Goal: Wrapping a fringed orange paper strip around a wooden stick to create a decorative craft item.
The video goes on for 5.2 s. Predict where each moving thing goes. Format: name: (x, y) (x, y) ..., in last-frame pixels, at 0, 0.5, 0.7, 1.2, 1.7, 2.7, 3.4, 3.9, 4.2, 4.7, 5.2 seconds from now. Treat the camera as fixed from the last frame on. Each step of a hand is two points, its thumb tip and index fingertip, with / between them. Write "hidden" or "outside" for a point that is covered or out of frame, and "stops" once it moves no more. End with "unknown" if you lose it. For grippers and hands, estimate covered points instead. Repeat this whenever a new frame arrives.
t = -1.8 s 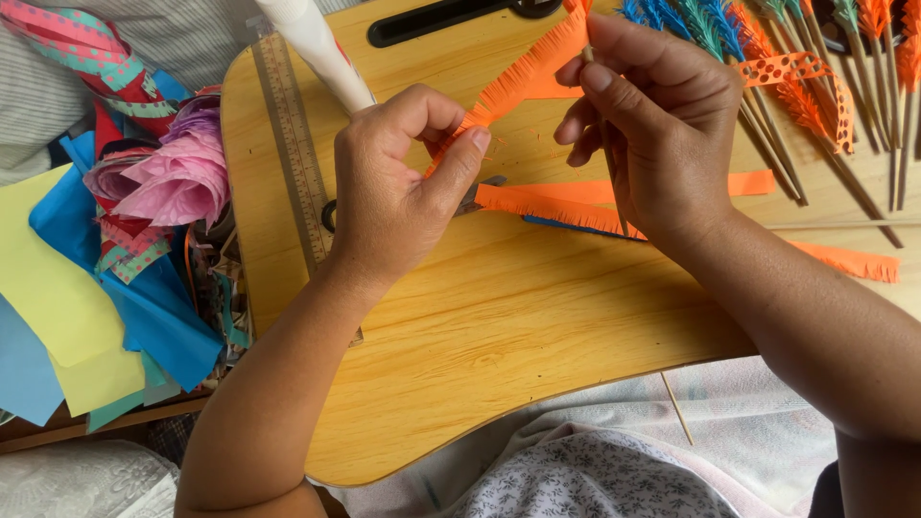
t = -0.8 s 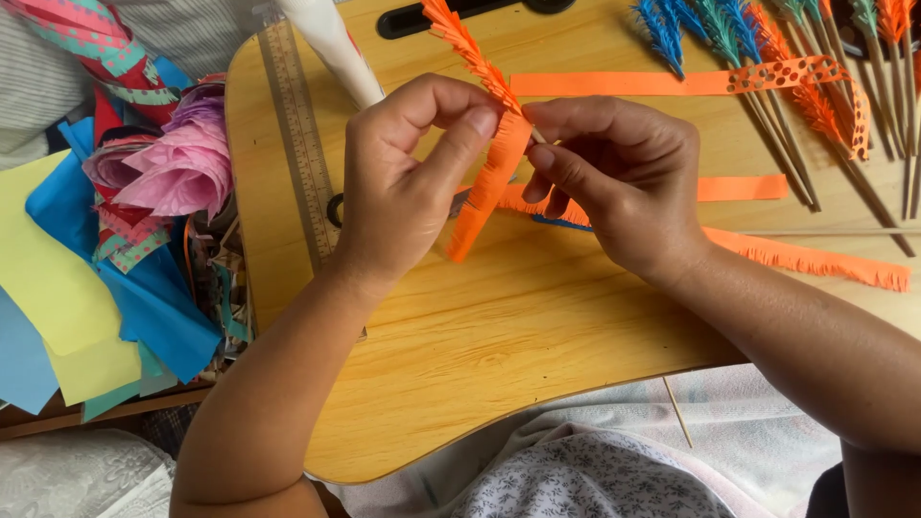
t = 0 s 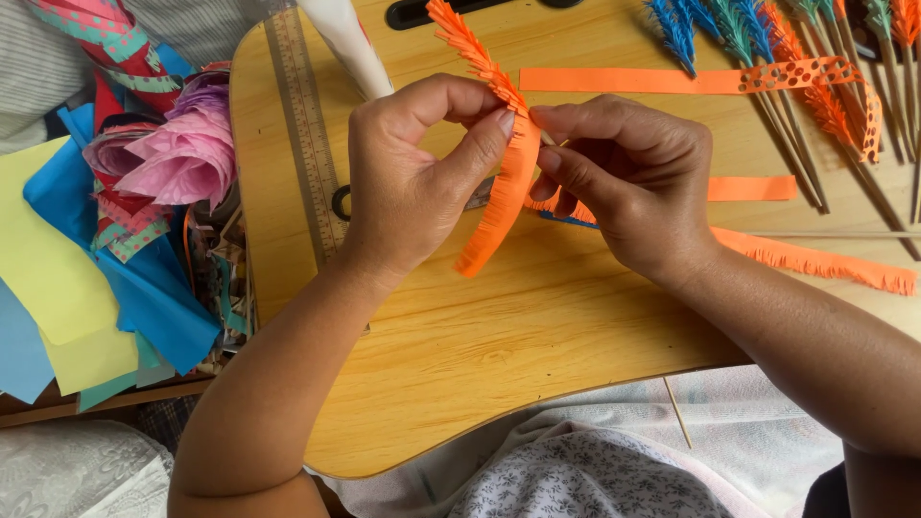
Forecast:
wooden stick with orange fringed tip: (545, 138) (544, 137) (546, 138) (589, 84) (606, 74) (616, 74) (609, 83) (600, 85) (596, 89) (586, 100) (588, 100)
fringed orange paper strip: (512, 184) (511, 186) (514, 197) (541, 132) (540, 108) (541, 95) (543, 100) (540, 100) (538, 101) (536, 109) (536, 110)
left hand: (508, 110)/(505, 123) (503, 114)/(504, 124) (507, 113)/(506, 120) (548, 163)/(534, 156) (535, 146)/(518, 145) (534, 140)/(508, 127) (537, 141)/(508, 133) (537, 141)/(508, 134) (537, 140)/(508, 135) (538, 142)/(511, 139) (541, 145)/(514, 141)
right hand: (541, 158)/(541, 125) (540, 157)/(536, 120) (541, 155)/(538, 121) (580, 101)/(591, 58) (598, 80)/(601, 38) (619, 64)/(635, 57) (616, 81)/(625, 69) (597, 90)/(611, 69) (600, 87)/(616, 62) (595, 91)/(607, 74) (600, 95)/(598, 83)

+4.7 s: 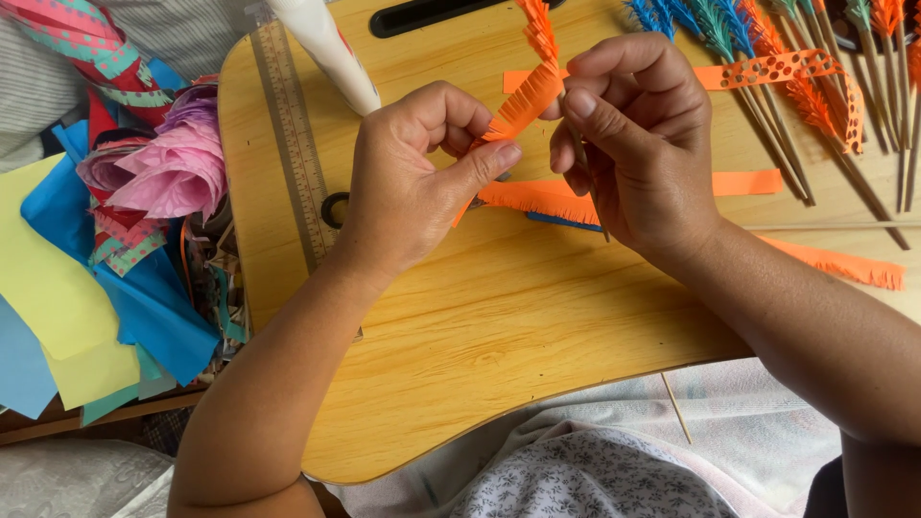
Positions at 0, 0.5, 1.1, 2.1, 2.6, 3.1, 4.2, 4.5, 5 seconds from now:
wooden stick with orange fringed tip: (564, 104) (565, 104) (600, 88) (626, 62) (629, 43) (630, 40) (623, 52) (615, 59) (616, 67)
fringed orange paper strip: (515, 114) (516, 115) (529, 105) (534, 66) (537, 66) (535, 66) (531, 70) stops
left hand: (519, 146)/(492, 144) (522, 149)/(495, 146) (523, 154)/(502, 116) (499, 128)/(476, 131) (499, 127)/(478, 131) stops
right hand: (572, 94)/(583, 77) (576, 98)/(574, 86) (594, 72)/(607, 46) (629, 35)/(654, 12) (616, 50)/(647, 37) (611, 50)/(657, 40) (617, 44)/(649, 32) (617, 43)/(650, 42) (603, 85)/(632, 62)

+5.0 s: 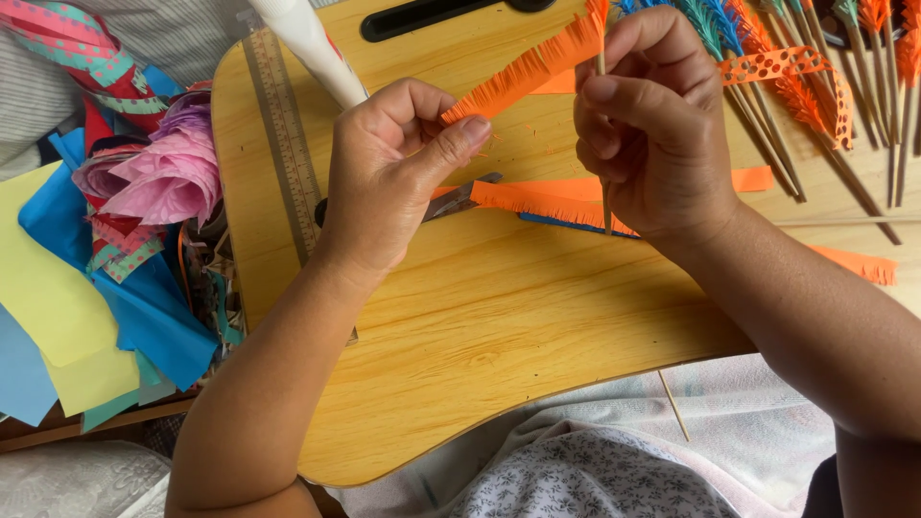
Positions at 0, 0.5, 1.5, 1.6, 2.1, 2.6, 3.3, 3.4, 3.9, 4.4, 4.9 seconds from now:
wooden stick with orange fringed tip: (602, 69) (593, 62) (596, 52) (598, 50) (605, 48) (614, 35) (626, 28) (627, 25) (623, 25) (618, 32) (626, 38)
fringed orange paper strip: (518, 76) (512, 76) (514, 71) (514, 71) (524, 80) (520, 68) (507, 51) (504, 50) (486, 42) (469, 36) (471, 41)
left hand: (485, 123)/(462, 129) (483, 121)/(460, 127) (481, 122)/(460, 125) (482, 121)/(460, 125) (493, 136)/(467, 144) (477, 124)/(455, 128) (455, 108)/(436, 115) (449, 107)/(430, 114) (427, 92)/(415, 105) (408, 82)/(400, 99) (407, 89)/(400, 102)
right hand: (589, 87)/(617, 64) (589, 72)/(599, 63) (585, 66)/(630, 38) (586, 65)/(630, 39) (582, 66)/(622, 34) (610, 45)/(605, 34) (619, 40)/(632, 19) (615, 44)/(636, 17) (623, 41)/(627, 4) (606, 53)/(618, 19) (632, 29)/(632, 23)

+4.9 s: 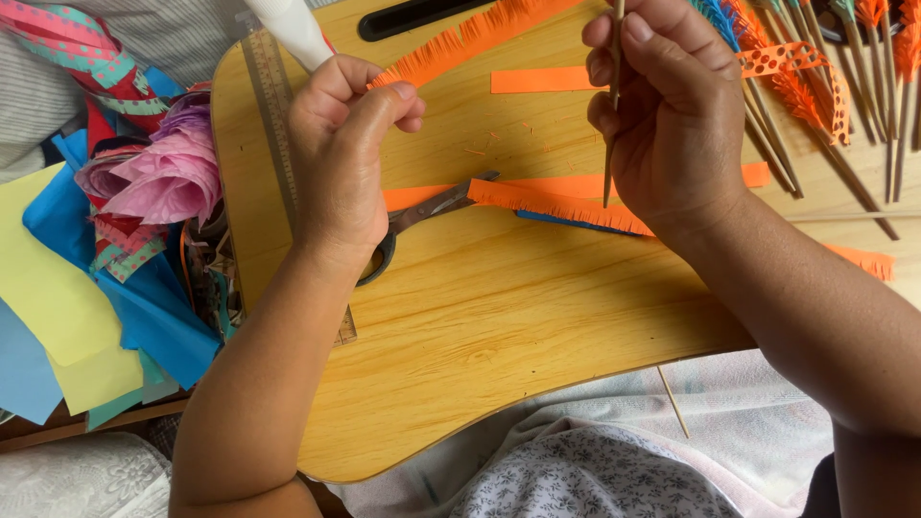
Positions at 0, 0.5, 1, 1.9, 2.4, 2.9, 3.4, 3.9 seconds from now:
wooden stick with orange fringed tip: (617, 36) (625, 36) (628, 37) (577, 56) (508, 135) stops
fringed orange paper strip: (463, 40) (453, 36) (448, 34) (499, 77) (473, 120) (466, 114) stops
left hand: (401, 88)/(394, 102) (387, 84)/(385, 101) (379, 82)/(370, 100) (396, 88)/(366, 46) (483, 127)/(476, 122) (460, 128)/(449, 130) (479, 129)/(468, 133) (478, 125)/(468, 132)
right hand: (623, 26)/(623, 21) (612, 34)/(637, 15) (624, 28)/(644, 20) (572, 74)/(566, 32) (512, 159)/(504, 120) (514, 156)/(510, 111) stops

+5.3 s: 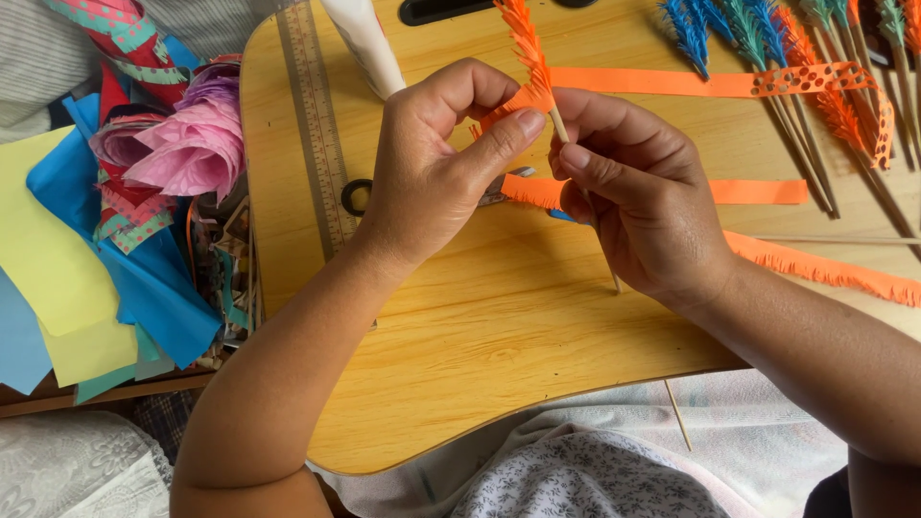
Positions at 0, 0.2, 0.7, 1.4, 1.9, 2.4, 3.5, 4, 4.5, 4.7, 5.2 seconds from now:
left hand: (538, 107)/(519, 127) (538, 112)/(524, 123) (538, 114)/(525, 128) (539, 115)/(530, 133) (546, 116)/(531, 127) (541, 119)/(533, 123) (539, 119)/(534, 116) (540, 118)/(531, 118) (542, 123)/(535, 112) (541, 129)/(532, 90) (540, 130)/(524, 116)
right hand: (567, 155)/(555, 100) (569, 155)/(553, 103) (567, 155)/(561, 100) (567, 154)/(564, 118) (560, 164)/(562, 125) (562, 165)/(564, 124) (558, 165)/(558, 124) (559, 168)/(558, 118) (558, 155)/(562, 107) stops

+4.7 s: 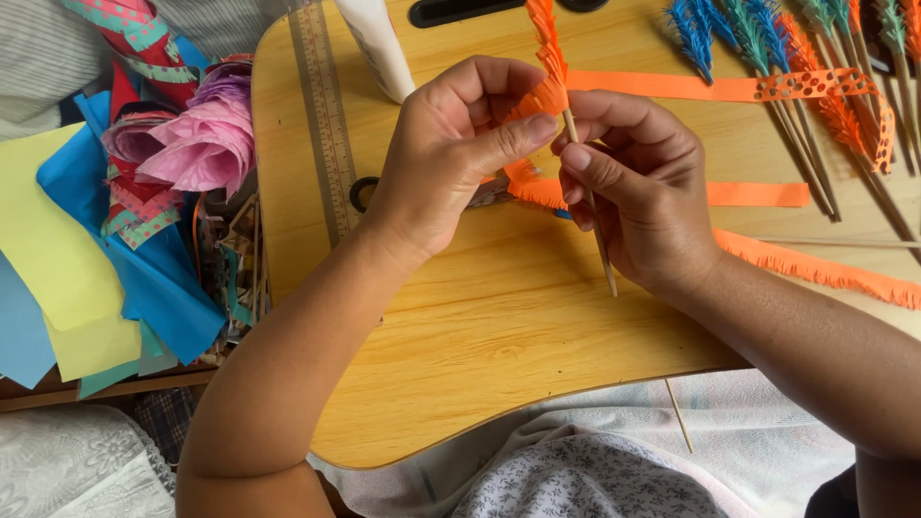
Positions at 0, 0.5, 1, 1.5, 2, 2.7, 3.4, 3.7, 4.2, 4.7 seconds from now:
fringed orange paper strip: (534, 107) (534, 109) (532, 113) (536, 107) (533, 106) (537, 109) (543, 128) (544, 113) (532, 109) (534, 112)
left hand: (551, 126)/(542, 89) (550, 128)/(534, 114) (552, 128)/(537, 127) (551, 125)/(548, 118) (549, 120)/(544, 117) (552, 125)/(530, 108) (566, 147)/(558, 138) (557, 130)/(549, 122) (553, 118)/(538, 128) (558, 118)/(550, 132)
right hand: (568, 152)/(571, 102) (572, 155)/(570, 105) (574, 153)/(577, 107) (570, 156)/(579, 98) (571, 153)/(573, 100) (581, 147)/(572, 89) (588, 142)/(582, 96) (584, 142)/(576, 93) (572, 152)/(579, 90) (576, 154)/(566, 101)

